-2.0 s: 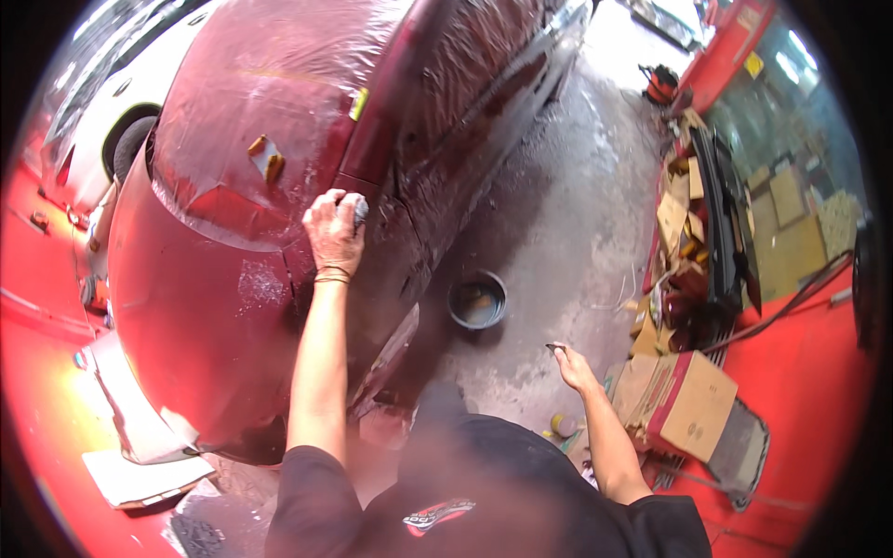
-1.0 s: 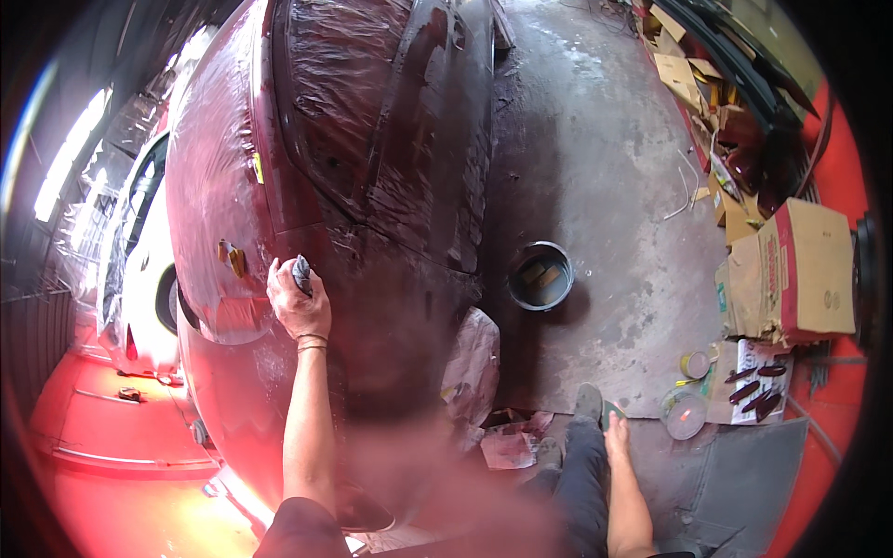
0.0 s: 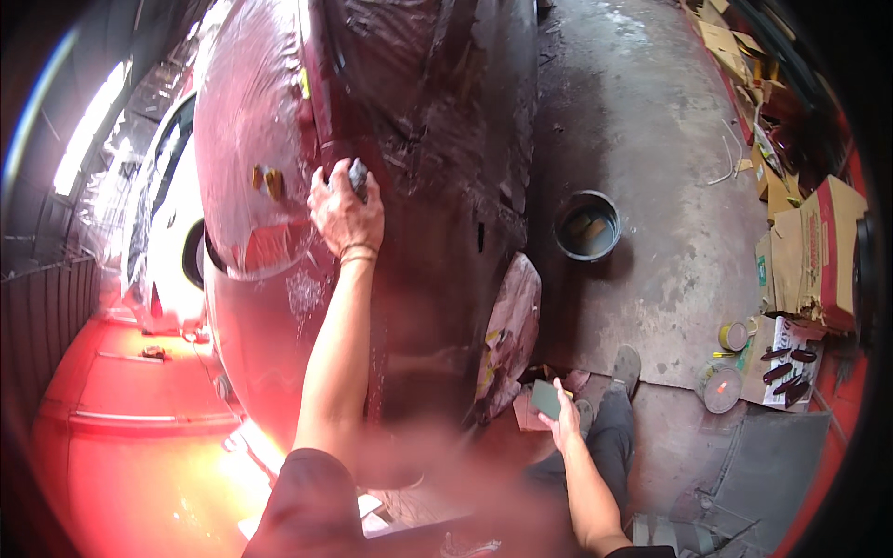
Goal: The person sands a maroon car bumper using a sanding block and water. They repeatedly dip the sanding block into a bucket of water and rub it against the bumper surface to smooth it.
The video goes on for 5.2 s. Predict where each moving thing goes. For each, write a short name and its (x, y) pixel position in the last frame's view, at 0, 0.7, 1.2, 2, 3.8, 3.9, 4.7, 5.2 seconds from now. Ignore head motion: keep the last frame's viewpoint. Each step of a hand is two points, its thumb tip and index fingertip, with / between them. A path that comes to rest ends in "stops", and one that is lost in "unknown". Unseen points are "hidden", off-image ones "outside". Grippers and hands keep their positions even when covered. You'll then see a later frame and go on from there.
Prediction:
grey wet rag: (359, 177) (359, 187) (354, 202) (332, 216) hidden hidden hidden hidden
grey-green sandpaper pad with yellow edge: (546, 399) (579, 345) (608, 313) (602, 233) (594, 240) (593, 241) (551, 196) (504, 175)
left hand: (367, 176)/(345, 159) (368, 183)/(345, 164) (364, 195)/(340, 176) (339, 204)/(314, 206) unknown
right hand: (561, 387)/(557, 379) (587, 334)/(581, 327) (609, 298)/(598, 302) (603, 236)/(599, 233) (596, 259)/(590, 251) (596, 259)/(589, 248) (555, 194)/(545, 191) (455, 173)/(436, 146)

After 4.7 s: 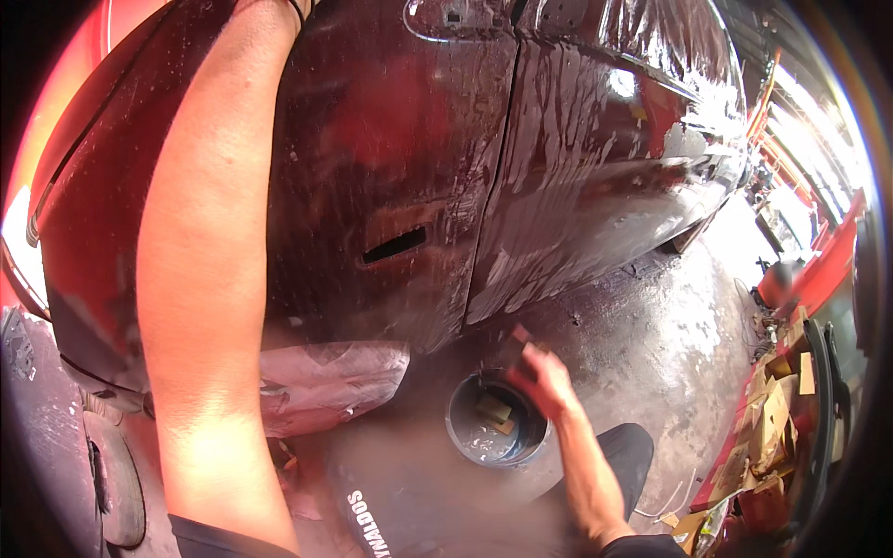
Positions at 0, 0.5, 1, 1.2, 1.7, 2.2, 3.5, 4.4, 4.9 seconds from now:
grey wet rag: hidden hidden hidden outside outside outside outside outside (376, 10)
grey-green sandpaper pad with yellow edge: (518, 349) (528, 252) (528, 66) (603, 79) (645, 93) hidden (600, 112) hidden hidden
right hand: (527, 352)/(519, 338) (501, 150)/(534, 95) (496, 92)/(520, 39) (584, 83)/(592, 48) (628, 85)/(635, 65) (580, 86)/(607, 63) (585, 104)/(613, 81) (592, 103)/(611, 75) (571, 108)/(596, 77)

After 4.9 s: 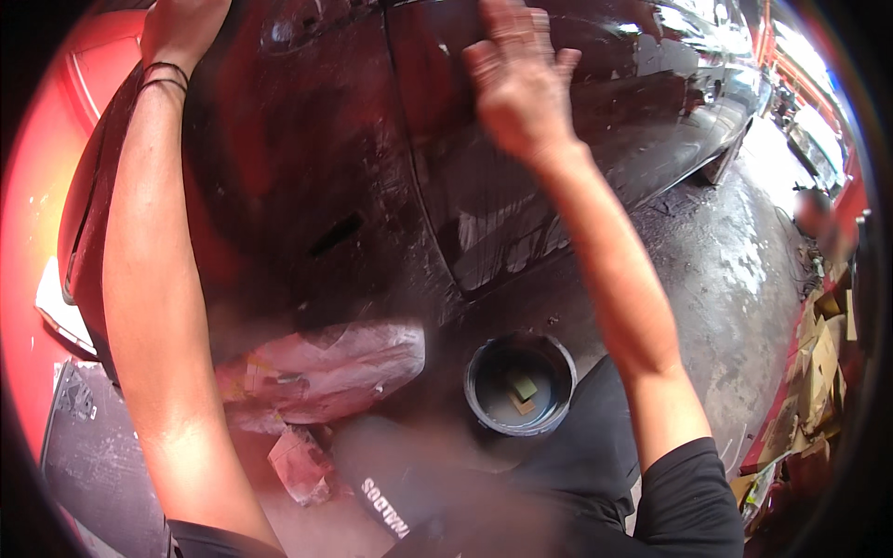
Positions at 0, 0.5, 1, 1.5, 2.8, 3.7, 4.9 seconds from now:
grey wet rag: (255, 53) (313, 150) (382, 254) (540, 387) (569, 368) (534, 361) (533, 370)
grey-green sandpaper pad with yellow edge: hidden (418, 62) (553, 288) (572, 400) (595, 379) (563, 369) (558, 377)
left hand: outside outside (410, 249)/(405, 216) (559, 391)/(562, 385) (587, 369)/(589, 369) (551, 361)/(550, 358) (553, 370)/(551, 373)
right hand: (501, 51)/(523, 10) (398, 81)/(417, 21) (560, 280)/(544, 275) (661, 455)/(664, 444) outside outside (610, 503)/(617, 493)

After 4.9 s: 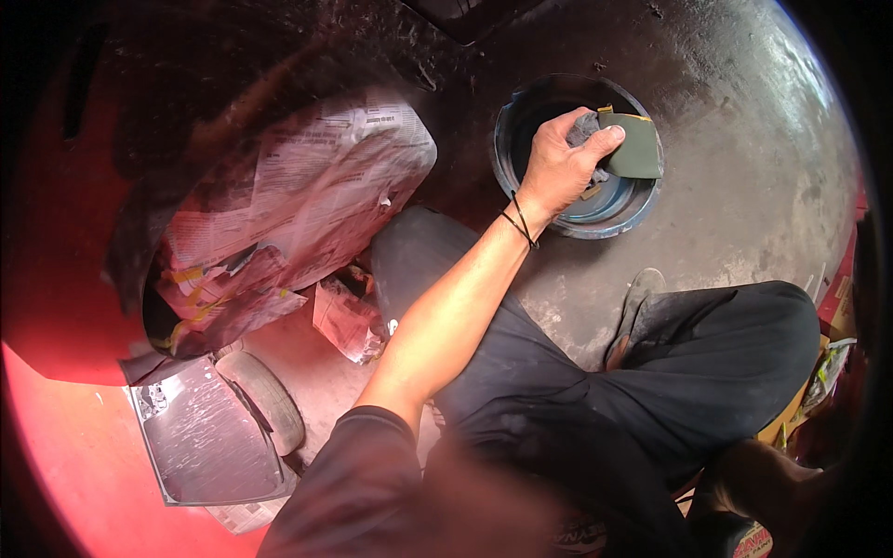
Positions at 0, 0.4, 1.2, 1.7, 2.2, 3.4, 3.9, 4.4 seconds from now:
grey wet rag: (586, 135) (598, 137) (586, 122) (552, 133) (675, 121) (674, 157) (682, 139) (614, 141)
grey-green sandpaper pad with yellow edge: (631, 145) (642, 149) (638, 136) (593, 123) (736, 152) (704, 138) (723, 145) (596, 105)
left hand: (621, 134)/(617, 139) (628, 134)/(625, 139) (614, 120)/(607, 122) (572, 111)/(572, 104) (719, 135)/(706, 129) outside outside (559, 488)/(640, 419)
right hand: (743, 447)/(754, 419) (748, 421)/(756, 399) (782, 460)/(788, 446) (767, 486)/(775, 460) (815, 219)/(822, 142) (724, 123)/(661, 113) (719, 112)/(662, 101) (589, 127)/(590, 108)

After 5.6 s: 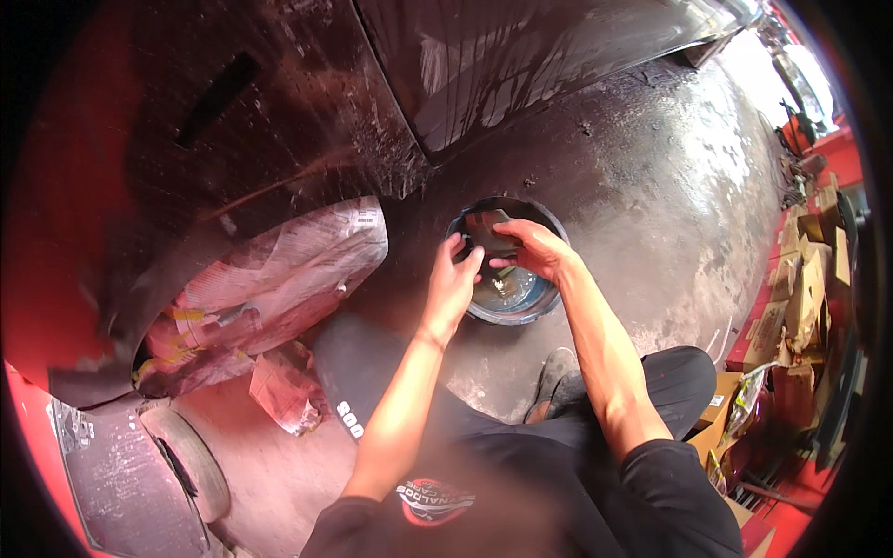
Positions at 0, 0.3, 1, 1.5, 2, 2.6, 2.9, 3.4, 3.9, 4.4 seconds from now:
grey wet rag: (500, 251) (517, 222) (496, 256) hidden hidden hidden hidden outside outside (579, 17)
grey-green sandpaper pad with yellow edge: (486, 230) (484, 200) (445, 215) (470, 219) outside hidden hidden hidden hidden hidden
left hand: (476, 248)/(460, 236) (467, 198)/(467, 191) (426, 206)/(431, 202) (441, 203)/(452, 198) outside unknown
right hand: (498, 227)/(487, 223) (519, 211)/(513, 210) (496, 245)/(498, 243) unknown

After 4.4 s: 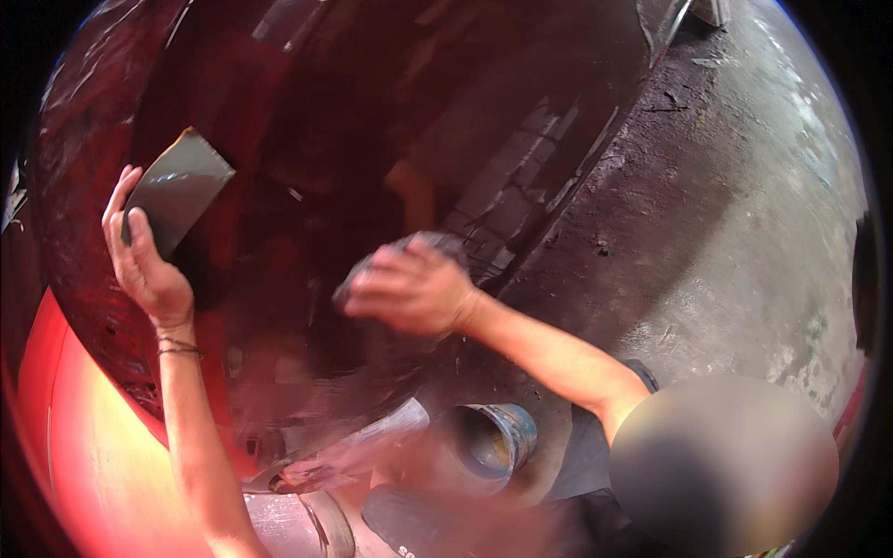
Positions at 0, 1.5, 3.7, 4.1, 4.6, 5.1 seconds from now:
grey wet rag: (402, 262) (431, 353) (568, 200) (470, 346) (515, 393) (546, 425)
grey-green sandpaper pad with yellow edge: (177, 190) hidden (154, 375) (166, 382) (167, 407) (164, 406)
left hand: (128, 211)/(134, 172) (167, 408)/(159, 384) (151, 402)/(141, 393) (150, 394)/(148, 379) (151, 408)/(155, 394) (150, 407)/(153, 392)
right hand: (391, 308)/(357, 297) (439, 337)/(460, 326) (563, 189)/(583, 176) (480, 343)/(476, 335) (533, 442)/(530, 417) (544, 444)/(543, 430)

